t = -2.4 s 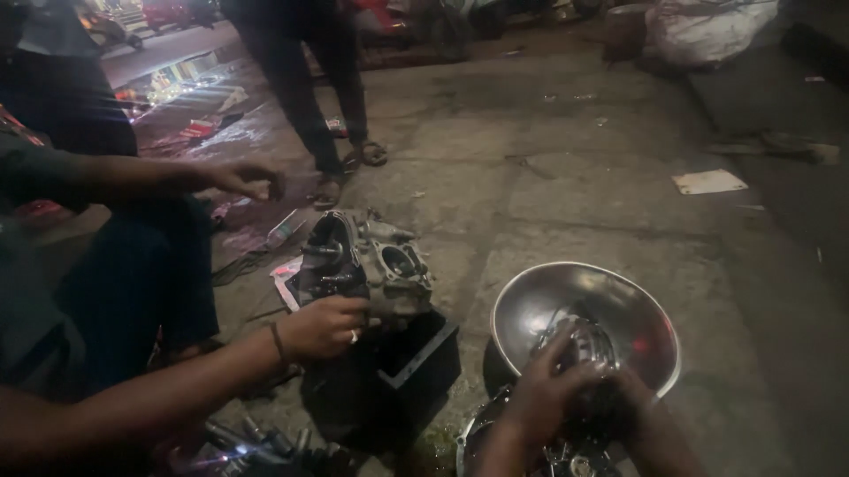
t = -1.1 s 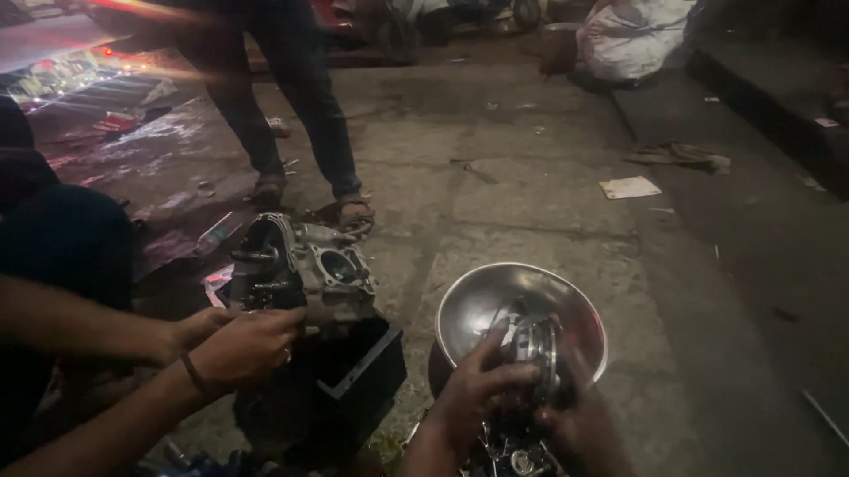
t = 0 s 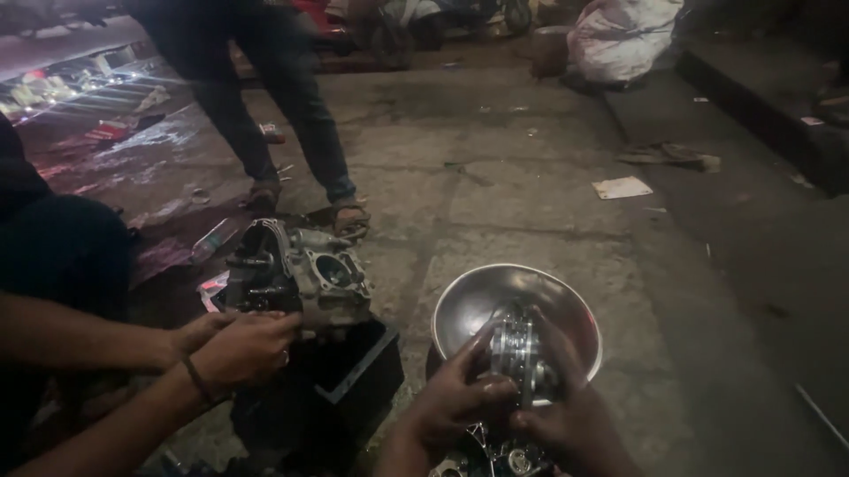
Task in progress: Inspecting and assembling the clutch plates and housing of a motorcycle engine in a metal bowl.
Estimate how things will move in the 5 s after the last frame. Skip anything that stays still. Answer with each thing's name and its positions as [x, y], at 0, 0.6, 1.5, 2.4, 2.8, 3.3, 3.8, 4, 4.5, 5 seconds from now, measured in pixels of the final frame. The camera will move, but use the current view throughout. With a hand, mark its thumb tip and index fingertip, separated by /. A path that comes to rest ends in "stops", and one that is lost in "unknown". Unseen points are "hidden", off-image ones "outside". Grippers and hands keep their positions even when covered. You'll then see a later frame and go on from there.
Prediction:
round metal clutch plate assembly: [515, 364] [516, 365] [510, 378] [530, 401] [536, 397] [505, 388] [509, 387] [505, 387] [479, 386] [489, 386]
left hand: [510, 384]/[495, 318] [509, 372]/[499, 324] [510, 369]/[482, 345] [507, 365]/[484, 351] [507, 361]/[484, 343] [522, 374]/[471, 345] [533, 384]/[471, 351] [525, 381]/[472, 352] [440, 355]/[477, 352] [474, 360]/[508, 365]
right hand: [512, 422]/[537, 315] [521, 426]/[525, 315] [528, 393]/[515, 347] [584, 379]/[535, 351] [590, 390]/[551, 359] [547, 386]/[515, 374] [546, 375]/[508, 368] [540, 378]/[503, 369] [485, 420]/[492, 331] [487, 449]/[496, 321]

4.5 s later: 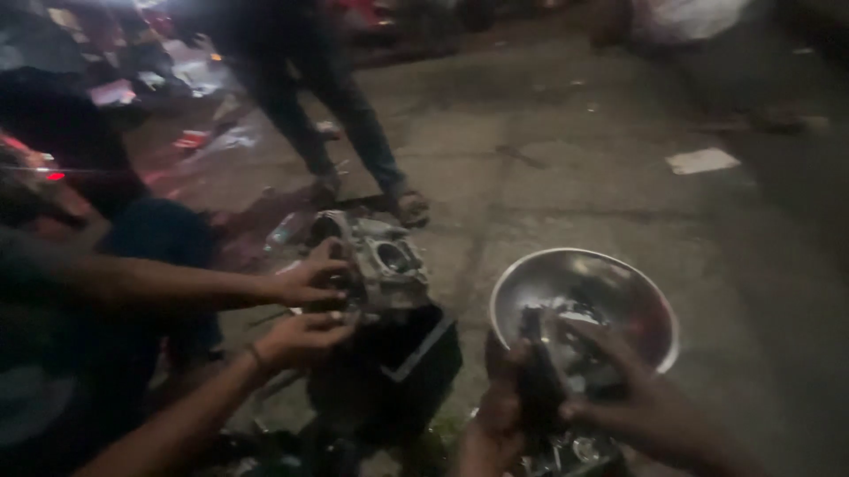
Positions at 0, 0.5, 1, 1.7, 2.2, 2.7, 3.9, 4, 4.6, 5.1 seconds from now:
round metal clutch plate assembly: [554, 378] [566, 379] [576, 376] [581, 372] [578, 371] [581, 370] [581, 374] [578, 373] [582, 384] [668, 385]
left hand: [513, 345]/[551, 344] [550, 351]/[585, 358] [560, 348]/[581, 353] [557, 347]/[590, 362] [571, 349]/[577, 327] [574, 351]/[561, 330] [585, 364]/[565, 338] [588, 370]/[572, 334] [593, 373]/[559, 344] [562, 322]/[563, 332]
right hand: [562, 412]/[567, 323] [565, 442]/[572, 313] [574, 443]/[586, 315] [583, 443]/[590, 303] [580, 448]/[595, 310] [579, 444]/[599, 309] [573, 447]/[593, 322] [569, 447]/[595, 315] [590, 448]/[581, 358] [651, 407]/[621, 362]

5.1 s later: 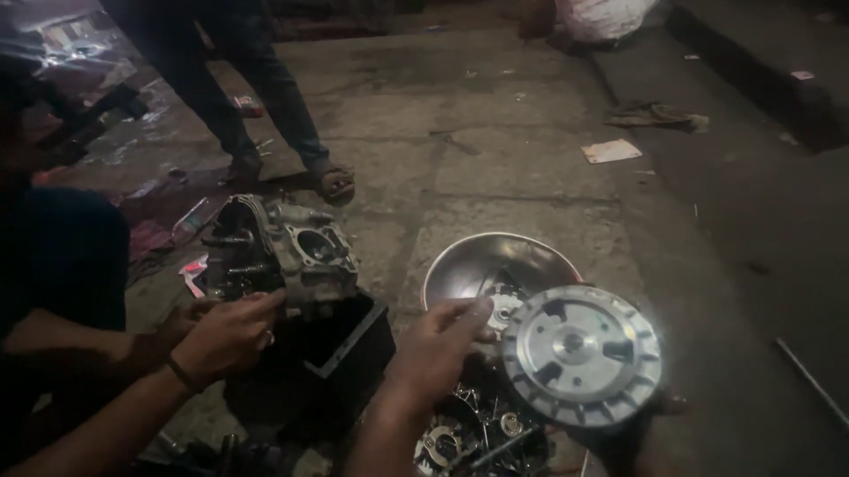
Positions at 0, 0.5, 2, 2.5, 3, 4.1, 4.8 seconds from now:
round metal clutch plate assembly: [581, 355] [529, 386] hidden hidden [503, 375] [528, 312] [521, 311]
left hand: [484, 302]/[487, 311] [552, 407]/[519, 343] unknown
right hand: [566, 378]/[541, 336] [557, 364]/[526, 365] unknown

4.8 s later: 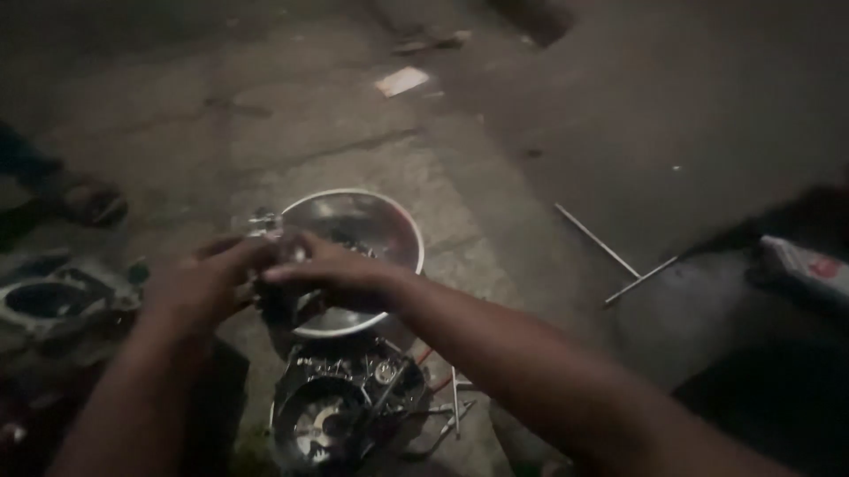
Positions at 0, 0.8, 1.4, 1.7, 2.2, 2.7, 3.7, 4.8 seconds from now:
round metal clutch plate assembly: [275, 272] [223, 278] [221, 289] [219, 287] [234, 284] [239, 287] [243, 282] [239, 289]
left hand: [265, 243]/[261, 246] [218, 274]/[207, 242] [203, 270]/[225, 246] [192, 267]/[209, 243] [223, 272]/[209, 248] [226, 281]/[212, 246] [226, 331]/[201, 228] [224, 306]/[205, 235]
right hand: [271, 283]/[272, 241] [236, 276]/[215, 258] [222, 279]/[215, 262] [233, 276]/[221, 262] [246, 286]/[232, 263] [249, 314]/[239, 248] [259, 316]/[247, 271] [260, 305]/[249, 257]

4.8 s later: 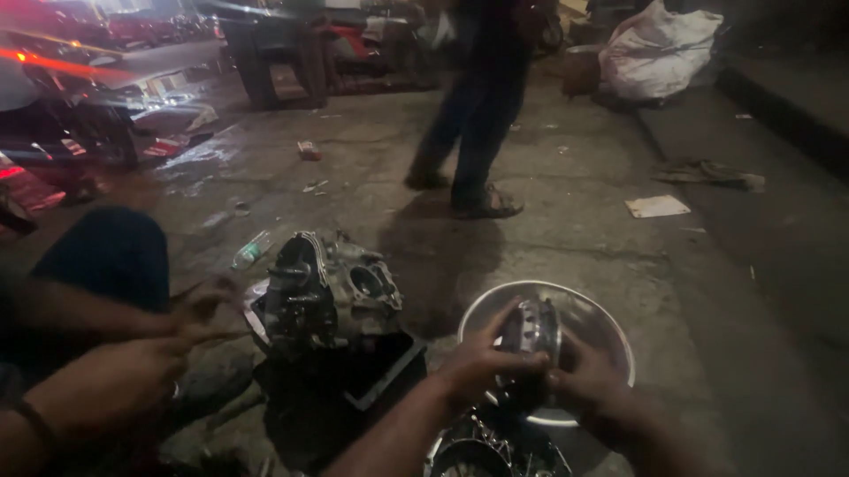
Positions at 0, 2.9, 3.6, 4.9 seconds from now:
round metal clutch plate assembly: [531, 351] [547, 336] [555, 379] [509, 366]
right hand: [550, 372]/[529, 327] [535, 389]/[553, 295] [543, 403]/[551, 334] [515, 366]/[499, 342]

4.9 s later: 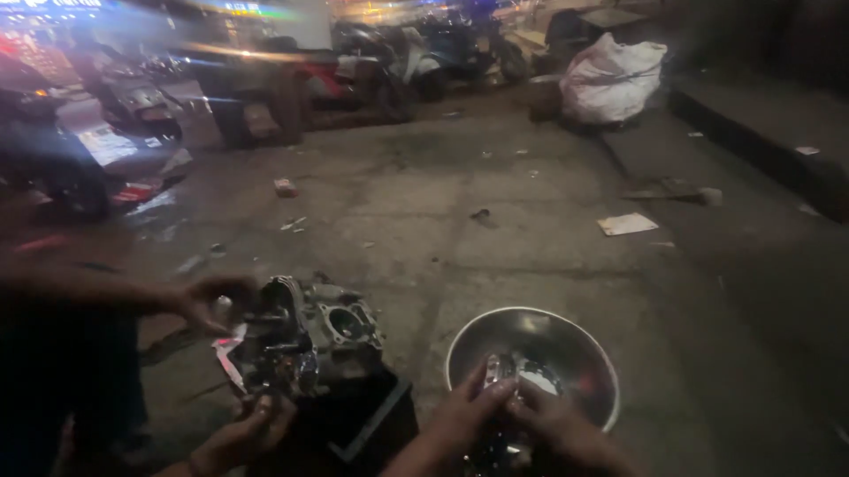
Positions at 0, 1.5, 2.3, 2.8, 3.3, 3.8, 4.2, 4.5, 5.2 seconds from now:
round metal clutch plate assembly: [501, 404] [503, 416] outside outside outside outside stops
left hand: [507, 383]/[498, 358] [520, 414]/[490, 380] [531, 453]/[516, 435] outside outside outside outside outside/[439, 474] unknown
right hand: [508, 403]/[491, 378] [514, 449]/[507, 393] [542, 467]/[544, 457] outside outside [577, 398]/[582, 373] outside/[515, 454] outside/[535, 469] [551, 473]/[547, 451]

